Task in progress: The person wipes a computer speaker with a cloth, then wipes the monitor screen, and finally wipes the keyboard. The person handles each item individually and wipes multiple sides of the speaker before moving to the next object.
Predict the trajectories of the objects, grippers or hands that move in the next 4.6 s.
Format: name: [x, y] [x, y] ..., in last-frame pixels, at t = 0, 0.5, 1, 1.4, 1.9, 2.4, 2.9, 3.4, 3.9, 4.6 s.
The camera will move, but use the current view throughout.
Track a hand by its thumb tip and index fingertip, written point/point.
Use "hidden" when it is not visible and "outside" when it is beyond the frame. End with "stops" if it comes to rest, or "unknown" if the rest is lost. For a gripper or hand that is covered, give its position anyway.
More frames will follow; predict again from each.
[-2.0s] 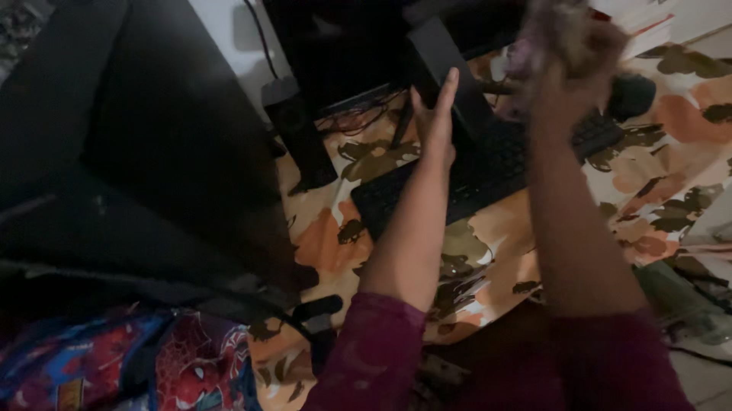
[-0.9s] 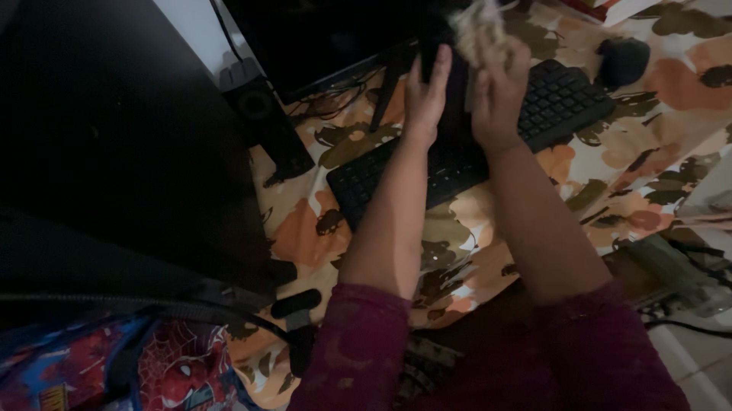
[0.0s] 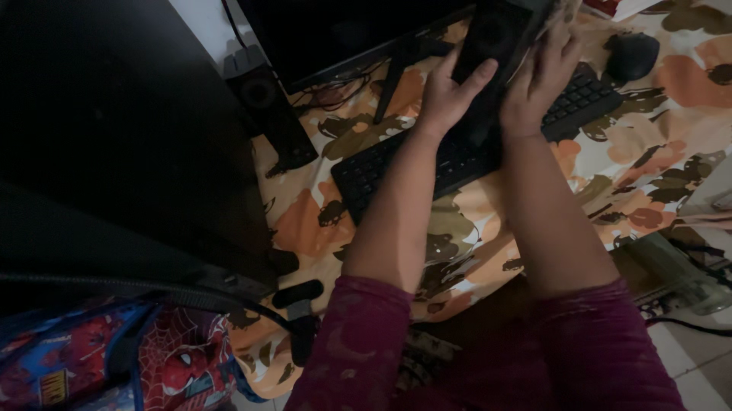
black computer speaker: [494, 63] [468, 50] [463, 57] [469, 54] [478, 61] [511, 68] [429, 55] [443, 59] [452, 57] [468, 55]
crumpled pink and cream cloth: [556, 23] [518, 17] [497, 34] [506, 47] [516, 47] [564, 49] [467, 75] [478, 97] [487, 84] [538, 45]
left hand: [489, 67]/[481, 41] [457, 52]/[445, 34] [448, 52]/[442, 33] [466, 57]/[462, 42] [482, 67]/[474, 42] [507, 87]/[494, 50] [406, 53]/[395, 34] [431, 53]/[427, 36] [439, 54]/[435, 38] [438, 65]/[465, 39]
right hand: [528, 48]/[551, 13] [497, 70]/[503, 30] [492, 68]/[495, 47] [503, 62]/[528, 32] [521, 64]/[532, 23] [544, 65]/[567, 32] [479, 80]/[468, 76] [484, 83]/[481, 83] [498, 78]/[493, 76] [544, 72]/[550, 45]

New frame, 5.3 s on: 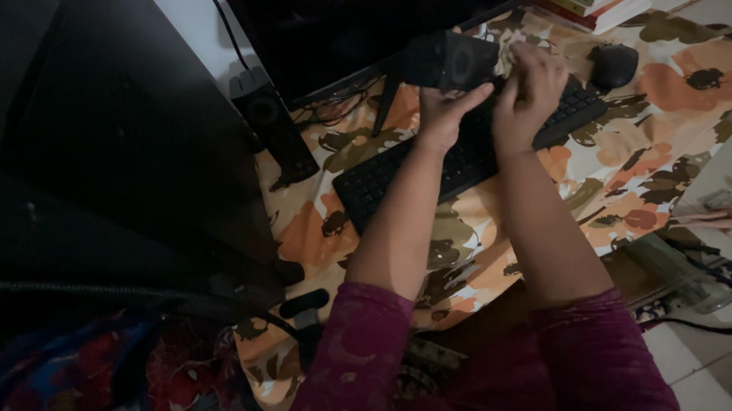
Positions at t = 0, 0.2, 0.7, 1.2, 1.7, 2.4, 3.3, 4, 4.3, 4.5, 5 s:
black computer speaker: [463, 63] [461, 64] [466, 58] [470, 71] [464, 74] [480, 71] [483, 59] [496, 75] [490, 72] [490, 71] [490, 58]
crumpled pink and cream cloth: [510, 51] [495, 56] [489, 51] [506, 56] [496, 66] [535, 53] [530, 54] [553, 61] [481, 88] [539, 54] [559, 54]
left hand: [487, 91]/[460, 37] [487, 89]/[458, 37] [476, 82]/[448, 33] [490, 96]/[456, 39] [490, 101]/[467, 47] [492, 93]/[459, 39] [438, 71]/[473, 62] [440, 96]/[461, 61] [444, 98]/[464, 67] [434, 85]/[456, 56] [431, 61]/[428, 45]
right hand: [519, 72]/[515, 51] [509, 76]/[513, 53] [498, 77]/[497, 58] [513, 72]/[515, 48] [503, 78]/[504, 56] [536, 59]/[540, 38] [526, 67]/[537, 45] [547, 64]/[569, 48] [488, 98]/[496, 91] [537, 67]/[550, 56] [546, 62]/[565, 44]

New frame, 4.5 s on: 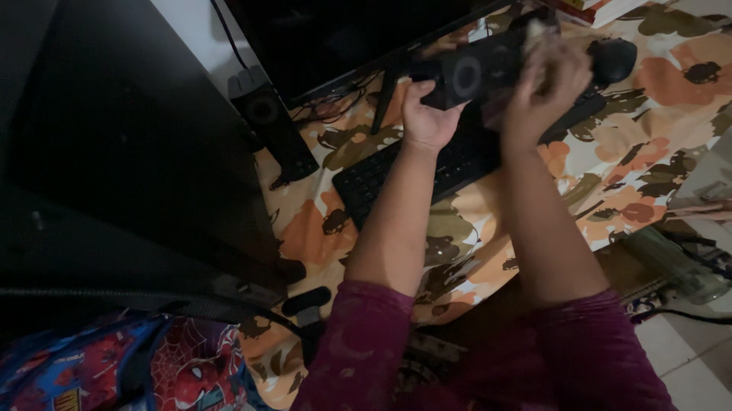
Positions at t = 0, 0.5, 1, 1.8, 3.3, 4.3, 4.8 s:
black computer speaker: [486, 66] [486, 54] [489, 67] [474, 50] [465, 25] [476, 32] [508, 48]
crumpled pink and cream cloth: [535, 48] [555, 48] [559, 47] [514, 42] [461, 78] [479, 64] [546, 49]
left hand: [430, 82]/[452, 52] [427, 58]/[423, 41] [465, 63]/[442, 55] [432, 61]/[416, 55] [399, 74]/[420, 58] [414, 59]/[445, 62] [446, 62]/[448, 69]
right hand: [533, 62]/[546, 50] [542, 56]/[561, 38] [545, 57]/[575, 30] [499, 65]/[515, 25] [442, 115]/[418, 84] [479, 83]/[464, 64] [539, 70]/[547, 43]

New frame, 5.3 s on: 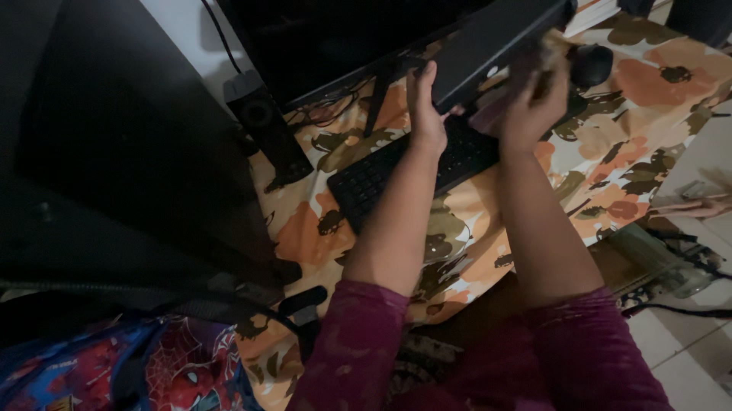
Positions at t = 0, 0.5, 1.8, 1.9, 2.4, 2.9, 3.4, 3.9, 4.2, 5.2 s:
black computer speaker: [494, 48] [486, 42] [460, 73] [456, 70] [460, 82] [447, 96] [445, 92] [438, 86] [436, 90] [433, 85]
crumpled pink and cream cloth: [544, 57] [467, 91] [502, 95] [499, 96] [515, 80] [491, 70] [512, 90] [486, 92] [489, 79] [487, 101]
left hand: [431, 63]/[440, 65] [450, 71]/[440, 68] [465, 71]/[426, 31] [476, 83]/[420, 42] [470, 103]/[452, 54] [471, 107]/[476, 63] [471, 115]/[479, 66] [462, 101]/[457, 49] [457, 102]/[478, 58] [459, 98]/[454, 51]
right hand: [536, 73]/[549, 59] [463, 110]/[450, 92] [486, 93]/[497, 76] [483, 96]/[494, 82] [511, 90]/[523, 68] [496, 85]/[496, 68] [503, 94]/[502, 79] [492, 102]/[490, 94] [493, 99]/[490, 85] [491, 109]/[488, 101]

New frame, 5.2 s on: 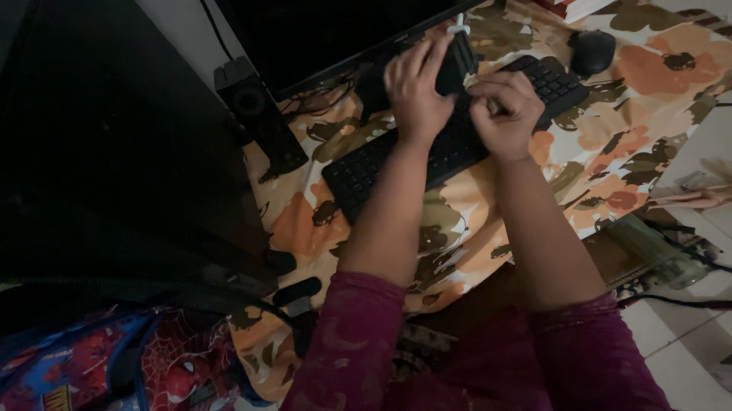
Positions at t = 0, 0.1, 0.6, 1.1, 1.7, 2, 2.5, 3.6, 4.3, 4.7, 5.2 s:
black computer speaker: [423, 71] [427, 68] [454, 89] [438, 78] [424, 70] [442, 82] [433, 69] outside outside [509, 11] [509, 11]
black computer speaker: [261, 116] [261, 116] [261, 116] [261, 116] [261, 116] [261, 116] [261, 116] [261, 116] [261, 116] [261, 116] [258, 87]
crumpled pink and cream cloth: [478, 87] [486, 95] [523, 81] [497, 97] [487, 96] [513, 89] [498, 100] [498, 75] [498, 75] [451, 68] [473, 80]
left hand: [451, 84]/[444, 34] [455, 79]/[440, 31] [480, 111]/[496, 61] [468, 102]/[476, 48] [456, 85]/[452, 34] [468, 107]/[495, 65] [462, 87]/[461, 37] [490, 88]/[464, 44] [502, 120]/[470, 90] [456, 106]/[441, 96] [295, 96]/[237, 103]
right hand: [482, 96]/[479, 88] [485, 93]/[481, 87] [522, 70]/[525, 56] [507, 78]/[506, 62] [492, 89]/[491, 76] [513, 80]/[515, 64] [493, 89]/[495, 77] [491, 38]/[536, 6] [497, 12]/outside [450, 78]/[468, 52] [464, 97]/[473, 71]

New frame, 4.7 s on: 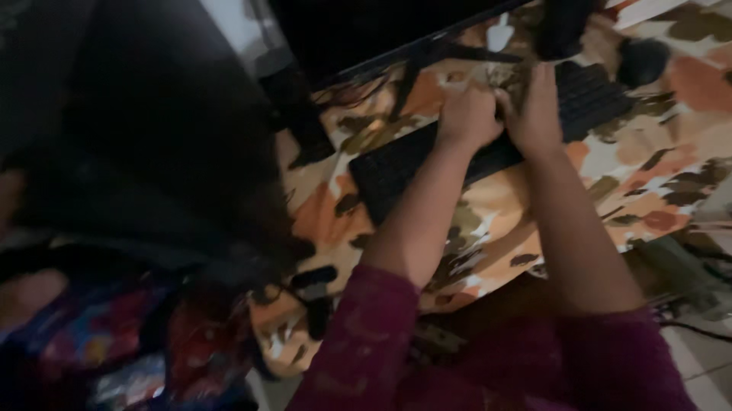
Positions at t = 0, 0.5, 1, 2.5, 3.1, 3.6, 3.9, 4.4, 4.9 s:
black computer speaker: [294, 108] [304, 73] [366, 69] [429, 44] [420, 51] [461, 62] [405, 40] [425, 46] [416, 42]
crumpled pink and cream cloth: [501, 78] [522, 92] [523, 100] [406, 71] [452, 41] [519, 15] [417, 66] [460, 37] [423, 67]
left hand: [500, 118]/[485, 104] [338, 87]/[281, 87] [394, 77]/[342, 57] [412, 62]/[419, 60] [382, 47]/[396, 43] [418, 51]/[425, 46] [371, 42]/[371, 38] [412, 65]/[402, 26] [395, 61]/[420, 54]
right hand: [498, 88]/[523, 64] [510, 110]/[525, 84] [516, 114]/[535, 84] [419, 99]/[410, 69] [451, 88]/[446, 59] [490, 67]/[495, 34] [433, 95]/[411, 78] [466, 66]/[457, 43] [439, 95]/[424, 75]

